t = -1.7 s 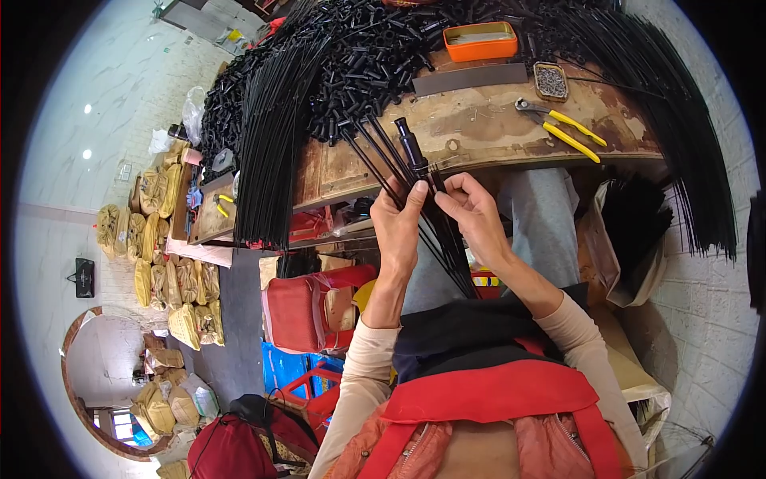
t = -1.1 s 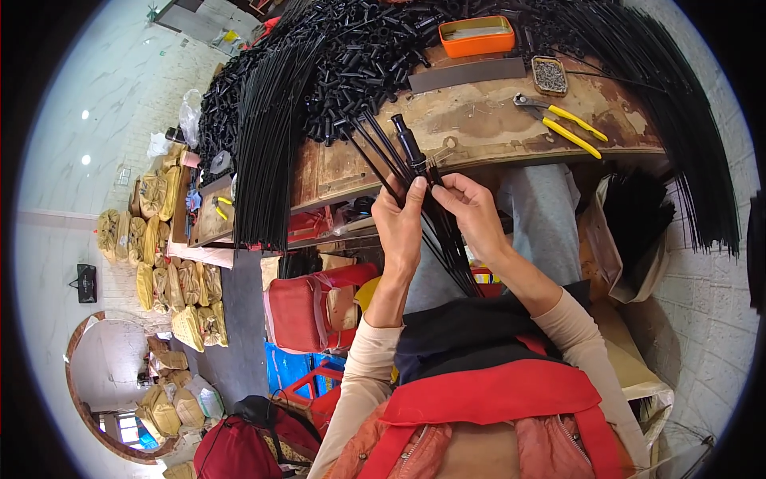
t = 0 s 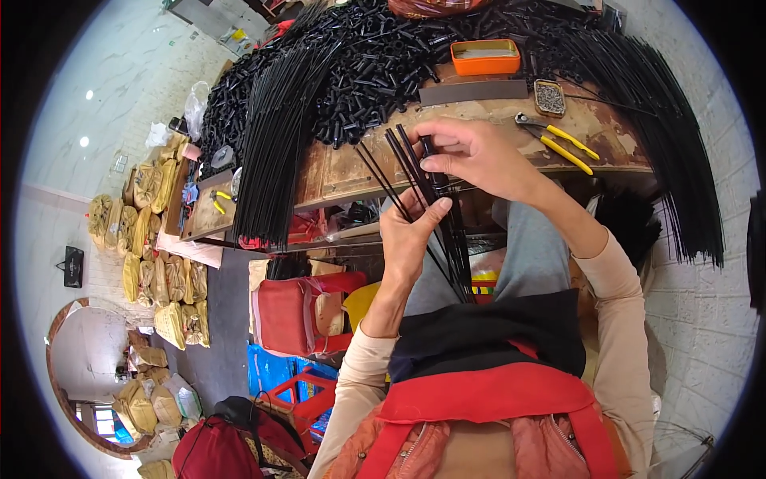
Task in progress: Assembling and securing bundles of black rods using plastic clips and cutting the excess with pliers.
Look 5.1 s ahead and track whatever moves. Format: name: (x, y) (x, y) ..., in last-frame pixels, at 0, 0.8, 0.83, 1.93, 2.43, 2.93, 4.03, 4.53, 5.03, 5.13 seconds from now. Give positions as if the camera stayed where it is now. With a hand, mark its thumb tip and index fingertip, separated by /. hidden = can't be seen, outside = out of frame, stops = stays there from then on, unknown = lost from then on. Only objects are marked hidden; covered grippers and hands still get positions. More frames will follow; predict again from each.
bundle of black rods with plastic runner: (440, 206) (438, 209) (438, 208) (426, 204) (428, 207) (425, 214) (430, 217) (431, 219) (424, 228) (422, 228)
left hand: (447, 203)/(441, 188) (440, 200)/(434, 187) (440, 199)/(434, 189) (427, 191)/(427, 187) (426, 190)/(427, 184) (437, 195)/(431, 189) (438, 199)/(441, 191) (436, 201)/(439, 198) (435, 213)/(441, 209) (434, 214)/(440, 208)
right hand: (428, 168)/(408, 140) (453, 222)/(454, 194) (450, 223)/(451, 199) (437, 209)/(435, 207) (438, 206)/(433, 204) (437, 216)/(434, 210) (441, 219)/(444, 211) (441, 219)/(444, 214) (442, 224)/(442, 224) (440, 223)/(436, 226)

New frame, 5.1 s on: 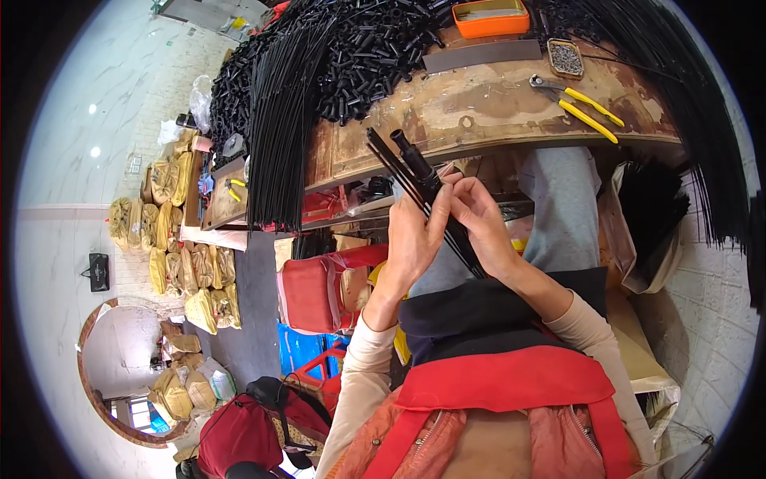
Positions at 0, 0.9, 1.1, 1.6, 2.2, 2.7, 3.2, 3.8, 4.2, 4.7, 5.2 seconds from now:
bundle of black rods with plastic runner: (434, 204) (425, 210) (420, 217) (424, 210) (487, 205) (472, 195) (472, 207) (474, 206) (475, 207) (473, 209) (473, 197)
yellow-handled cutting pliers: (578, 104) (578, 104) (578, 104) (578, 104) (570, 93) (537, 204) (539, 212) (549, 229) (552, 229) (550, 240) (531, 197)
left hand: (445, 189)/(453, 182) (439, 201)/(443, 193) (438, 208)/(440, 194) (443, 202)/(448, 199) (505, 214)/(504, 195) (494, 196)/(501, 172) (497, 215)/(504, 177) (500, 223)/(512, 190) (499, 223)/(513, 194) (487, 226)/(497, 218) (496, 204)/(500, 194)
right hand: (453, 198)/(449, 201) (446, 213)/(430, 216) (441, 215)/(428, 221) (446, 216)/(436, 222) (575, 117)/(583, 99) (564, 210)/(532, 169) (552, 216)/(529, 177) (562, 262)/(559, 233) (569, 266)/(559, 231) (549, 237)/(565, 283) (534, 212)/(571, 234)

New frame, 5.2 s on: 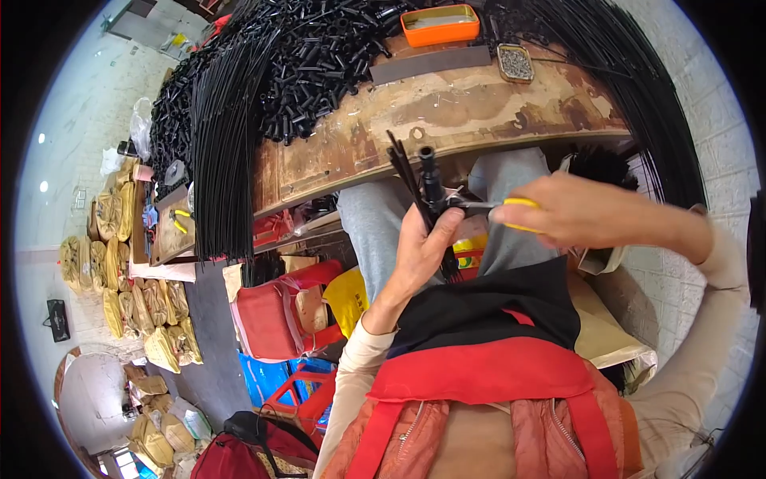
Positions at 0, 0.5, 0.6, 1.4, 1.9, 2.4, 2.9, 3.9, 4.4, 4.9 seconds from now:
bundle of black rods with plastic runner: (434, 210) (426, 212) (429, 212) (447, 224) (446, 215) (440, 214) (440, 215) (433, 220) (433, 215) (455, 198)
yellow-handled cutting pliers: (503, 210) (501, 209) (501, 208) (524, 248) (521, 248) (517, 248) (508, 253) (493, 240) (502, 244) (521, 71)
left hand: (459, 215)/(461, 204) (451, 214)/(446, 218) (456, 217)/(446, 220) (471, 237)/(464, 228) (471, 231)/(465, 219) (461, 224)/(471, 186) (469, 231)/(472, 201) (414, 210)/(465, 215) (409, 206)/(453, 218) (454, 183)/(479, 175)
right hand: (502, 222)/(536, 237) (512, 212)/(488, 179) (513, 209)/(486, 175) (523, 285)/(506, 245) (535, 279)/(519, 248) (525, 280)/(511, 251) (531, 289)/(504, 264) (492, 254)/(501, 259) (494, 255)/(509, 279) (534, 81)/(532, 75)

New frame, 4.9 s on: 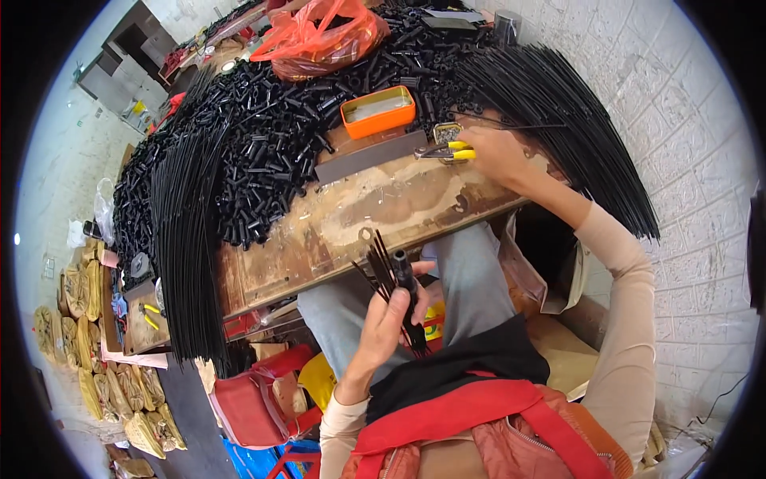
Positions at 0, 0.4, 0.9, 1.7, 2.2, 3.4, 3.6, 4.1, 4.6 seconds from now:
bundle of black rods with plastic runner: (403, 297) (395, 293) (396, 306) (398, 304) (376, 302) (389, 313) (389, 313) (376, 305) (385, 311)
yellow-handled cutting pliers: (452, 151) (445, 139) (472, 117) (474, 111) (459, 172) (449, 300) (453, 301) (452, 312) (450, 326)
left hand: (400, 288)/(423, 268) (390, 283)/(416, 266) (390, 299)/(417, 281) (393, 301)/(419, 283) (366, 290)/(398, 276) (378, 314)/(414, 276) (380, 314)/(413, 276) (359, 300)/(405, 279) (369, 308)/(409, 301)
right hand: (467, 155)/(464, 148) (455, 141)/(451, 134) (450, 124)/(448, 128) (455, 121)/(456, 125) (444, 175)/(436, 180) (416, 311)/(419, 297) (416, 311)/(419, 299) (455, 315)/(468, 316) (452, 321)/(447, 320)

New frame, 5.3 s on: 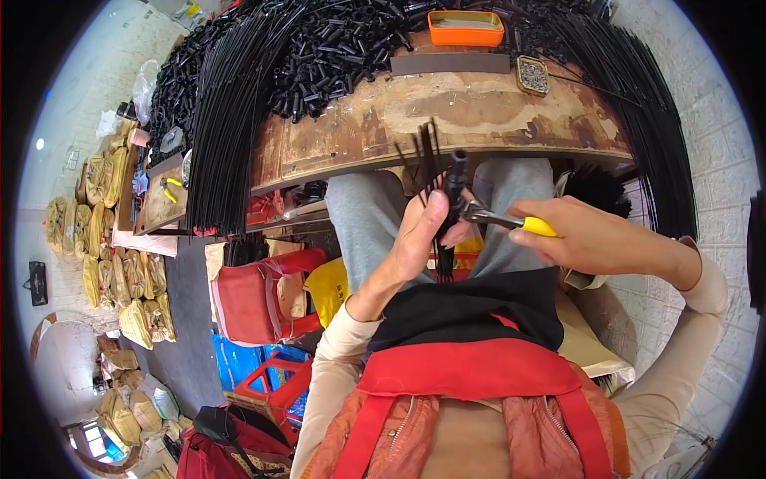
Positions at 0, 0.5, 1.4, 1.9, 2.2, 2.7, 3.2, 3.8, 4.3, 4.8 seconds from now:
bundle of black rods with plastic runner: (448, 206) (282, 211) (471, 223) (463, 232) (461, 241) (467, 239) (467, 243) (461, 198) (471, 199) (493, 203)
yellow-handled cutting pliers: (517, 223) (551, 119) stops
left hand: (432, 193)/(470, 209) (194, 203)/(236, 154) (438, 190)/(459, 186) (460, 203)/(469, 196) (454, 212)/(461, 208) (467, 224)/(468, 211) (471, 226)/(462, 216) (458, 178)/(460, 169) (472, 188)/(472, 181) (509, 183)/(518, 154)
right hand: (516, 241)/(518, 231) (503, 194)/(505, 168) (479, 238)/(485, 215) (475, 249)/(477, 226) (468, 272)/(476, 246) (473, 236)/(488, 215) (484, 240)/(498, 212) (533, 96)/(526, 92) (528, 59)/(528, 51) (544, 134)/(536, 116)

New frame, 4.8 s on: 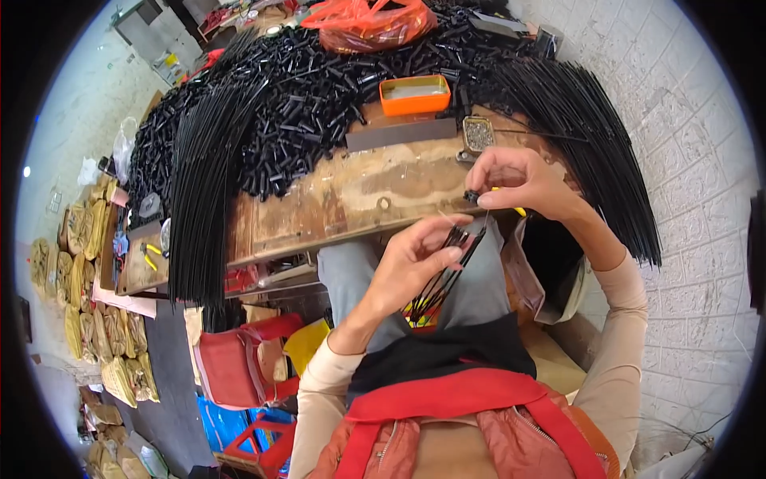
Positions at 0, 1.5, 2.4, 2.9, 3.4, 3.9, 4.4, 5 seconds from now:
bundle of black rods with plastic runner: (443, 273) (439, 290) (439, 290) (437, 288) (387, 283) (373, 287) (366, 275) (371, 282)
small black plastic cap: (472, 196) (459, 233) (461, 245) (446, 233) (360, 231) (342, 230) (321, 219) (341, 227)
left hand: (456, 253)/(463, 224) (453, 260)/(458, 238) (443, 260)/(450, 254) (440, 259)/(434, 251) (379, 246)/(358, 214) (366, 243)/(337, 218) (324, 232)/(325, 211) (347, 235)/(351, 218)
right hand: (483, 204)/(475, 187) (465, 229)/(465, 226) (473, 263)/(478, 242) (460, 266)/(456, 239) (391, 269)/(387, 256) (369, 267)/(371, 262) (376, 277)/(377, 274) (377, 288)/(379, 285)

